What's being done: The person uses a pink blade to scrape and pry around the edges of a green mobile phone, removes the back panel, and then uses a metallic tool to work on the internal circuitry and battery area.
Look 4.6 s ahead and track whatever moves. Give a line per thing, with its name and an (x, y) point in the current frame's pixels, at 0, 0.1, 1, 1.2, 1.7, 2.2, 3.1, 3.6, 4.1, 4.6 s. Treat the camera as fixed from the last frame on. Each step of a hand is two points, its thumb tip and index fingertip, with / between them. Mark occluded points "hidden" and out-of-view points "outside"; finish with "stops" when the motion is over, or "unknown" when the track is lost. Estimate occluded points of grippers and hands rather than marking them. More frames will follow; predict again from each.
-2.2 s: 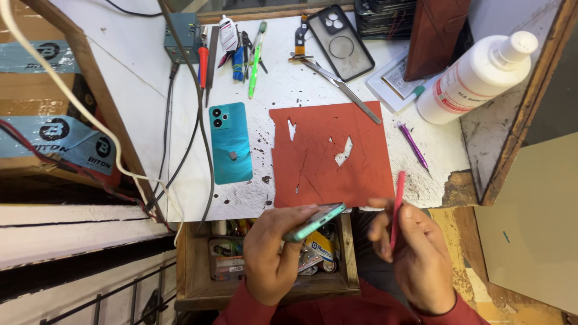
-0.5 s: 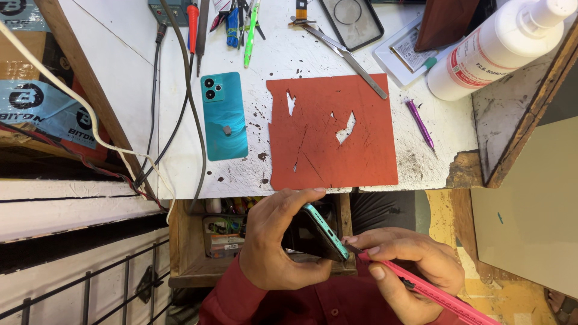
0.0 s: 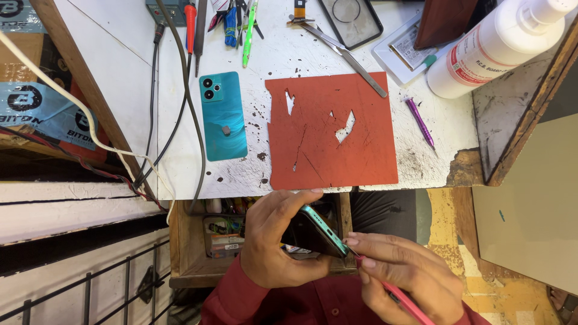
green smartphone body: (314, 234) (315, 234) (323, 232) (322, 230) (319, 215) (318, 212) (220, 153) (204, 174) (284, 178) (308, 184)
pink utility knife: (399, 294) (399, 297) (411, 235) (401, 228) (425, 257) (396, 287) (240, 109) (238, 88) (366, 122) (363, 119)
green-edged phone midframe: (324, 229) (325, 231) (334, 227) (334, 225) (329, 203) (327, 196) (221, 139) (205, 156) (290, 159) (317, 165)
left hand: (335, 251)/(317, 193) (332, 249)/(319, 194) (340, 253)/(329, 184) (342, 252)/(330, 181) (337, 233)/(312, 167) (340, 227)/(307, 163) (244, 165)/(190, 130) (228, 182)/(173, 147) (313, 194)/(269, 136) (331, 198)/(275, 125)
right hand: (360, 264)/(370, 259) (362, 260)/(370, 258) (380, 238)/(378, 233) (378, 228)/(372, 226) (367, 233)/(373, 222) (349, 230)/(355, 227) (243, 119)/(245, 124) (237, 104)/(238, 98) (362, 134)/(356, 136) (343, 181)/(338, 151)

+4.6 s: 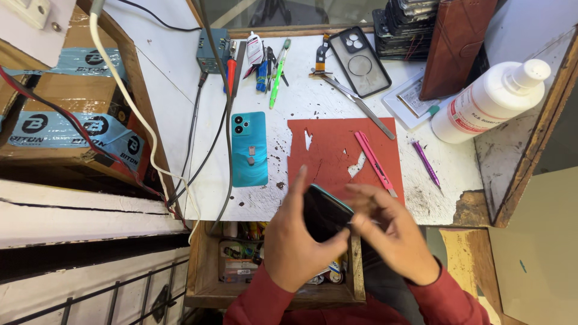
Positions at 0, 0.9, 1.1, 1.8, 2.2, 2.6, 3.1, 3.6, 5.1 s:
green smartphone body: (324, 215) (300, 229) (298, 240) (309, 242) (301, 248) (290, 239) (250, 227) (287, 241) (319, 233)
pink utility knife: (374, 162) (374, 162) (374, 162) (435, 194) (431, 212) (370, 221) (347, 234) (394, 232) (433, 227)
green-edged phone midframe: (332, 199) (300, 229) (298, 240) (307, 242) (301, 248) (290, 239) (250, 227) (287, 241) (320, 216)
left hand: (344, 230)/(299, 163) (275, 200)/(300, 164) (264, 210)/(309, 170) (305, 233)/(314, 173) (275, 217)/(312, 175) (271, 224)/(293, 176) (253, 208)/(258, 175) (244, 208)/(297, 173) (348, 233)/(309, 202)
right hand: (355, 216)/(351, 188) (365, 242)/(371, 236) (379, 178)/(389, 169) (412, 193)/(414, 188) (421, 213)/(418, 203) (368, 223)/(359, 210) (336, 238)/(338, 230) (400, 232)/(386, 223) (457, 224)/(425, 220)

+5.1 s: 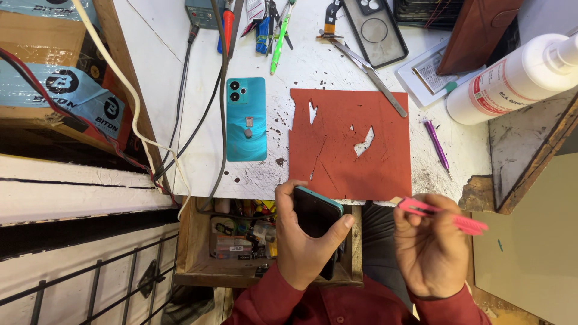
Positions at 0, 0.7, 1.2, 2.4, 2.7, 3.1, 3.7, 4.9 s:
green smartphone body: (317, 217) (330, 224) (332, 226) (339, 228) (344, 245) (335, 222) (378, 233) (363, 238)
pink utility knife: (441, 215) (421, 276) (425, 277) (446, 274) (437, 273) (443, 210) (402, 144) (402, 144)
green-edged phone midframe: (320, 199) (334, 208) (336, 210) (342, 214) (359, 239) (354, 224) (378, 233) (361, 240)
left hand: (350, 219)/(307, 182) (368, 236)/(321, 194) (372, 237)/(323, 195) (377, 239)/(323, 198) (357, 220)/(331, 192) (318, 197)/(308, 179) (386, 286)/(379, 289) (370, 261)/(371, 263)
right hand: (466, 212)/(431, 206) (380, 245)/(406, 245) (382, 245)/(408, 246) (395, 245)/(414, 248) (394, 240)/(416, 240) (409, 190)/(404, 212) (409, 200)/(335, 202) (364, 220)/(352, 187)

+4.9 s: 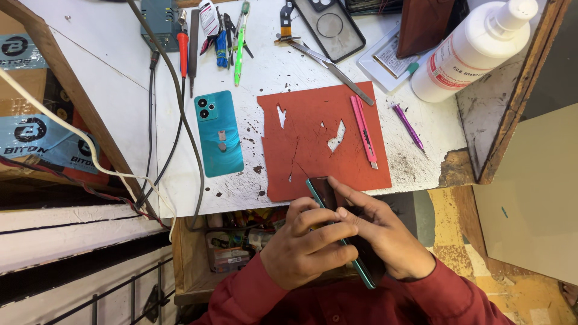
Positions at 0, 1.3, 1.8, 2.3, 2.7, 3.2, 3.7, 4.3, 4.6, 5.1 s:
green smartphone body: (341, 231) (350, 258) (362, 263) (362, 266) (360, 250) (341, 238) (339, 220) (333, 216) (329, 216) (310, 227)
green-edged phone midframe: (340, 233) (350, 260) (362, 265) (362, 267) (366, 250) (341, 243) (339, 224) (333, 224) (329, 222) (310, 228)
left hand: (350, 252)/(350, 254) (321, 230)/(315, 210) (326, 239)/(320, 219) (329, 239)/(323, 222) (335, 231)/(327, 201) (347, 249)/(354, 236) (325, 225)/(295, 208) (324, 223)/(302, 210) (359, 242)/(311, 211) (324, 211)/(308, 210)
right hand: (340, 213)/(326, 182) (354, 263)/(322, 209) (366, 270)/(333, 220) (366, 270)/(330, 225) (364, 250)/(318, 213) (390, 194)/(323, 211) (343, 225)/(333, 199) (372, 224)/(344, 195) (348, 229)/(336, 198) (331, 242)/(324, 222)

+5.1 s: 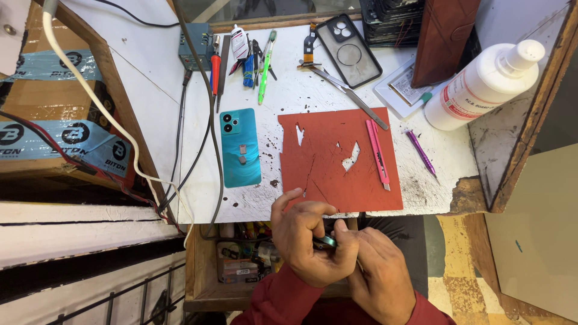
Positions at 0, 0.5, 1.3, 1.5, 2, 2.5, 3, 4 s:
green smartphone body: (327, 239) (321, 243) (348, 260) (341, 248) (350, 219) (358, 216) (351, 201) (319, 177)
green-edged phone midframe: (327, 240) (321, 243) (348, 260) (340, 249) (350, 223) (361, 218) (350, 200) (319, 177)
left hand: (342, 223)/(327, 221) (324, 219)/(323, 231) (332, 233)/(328, 237) (293, 206)/(304, 219) (293, 191)/(310, 202) (388, 242)/(344, 212) (388, 238)/(357, 214) (316, 207)/(289, 134)
right hand: (345, 257)/(340, 236) (344, 263)/(339, 247) (346, 274)/(342, 252) (341, 273)/(339, 245) (368, 230)/(374, 215) (367, 230)/(362, 206) (371, 226)/(369, 206) (343, 206)/(358, 152)

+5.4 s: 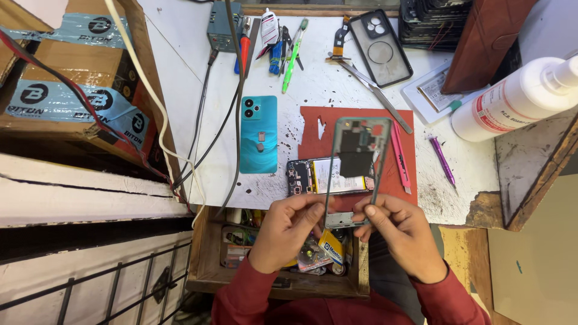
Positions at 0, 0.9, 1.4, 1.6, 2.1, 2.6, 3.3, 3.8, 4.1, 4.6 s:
green smartphone body: (331, 176) (331, 178) (345, 162) (345, 173) (345, 175) (344, 166) (346, 176) (344, 179) (342, 178) (340, 175)
green-edged phone midframe: (355, 172) (248, 132) stops
left hand: (320, 208)/(328, 197) (268, 159)/(259, 165) (284, 159)/(271, 155) (304, 176)/(294, 168) (310, 170)/(298, 169) (332, 164)/(307, 133) (350, 156)/(350, 152) (349, 152)/(345, 150) (348, 150)/(346, 147) (314, 178)/(308, 172)
right hand: (370, 211)/(357, 210) (348, 199)/(362, 142) (344, 189)/(386, 145) (350, 200)/(384, 147) (353, 206)/(385, 154) (369, 205)/(407, 164) (409, 217)/(423, 202) (409, 227)/(423, 212) (405, 230)/(417, 215) (440, 199)/(453, 191)

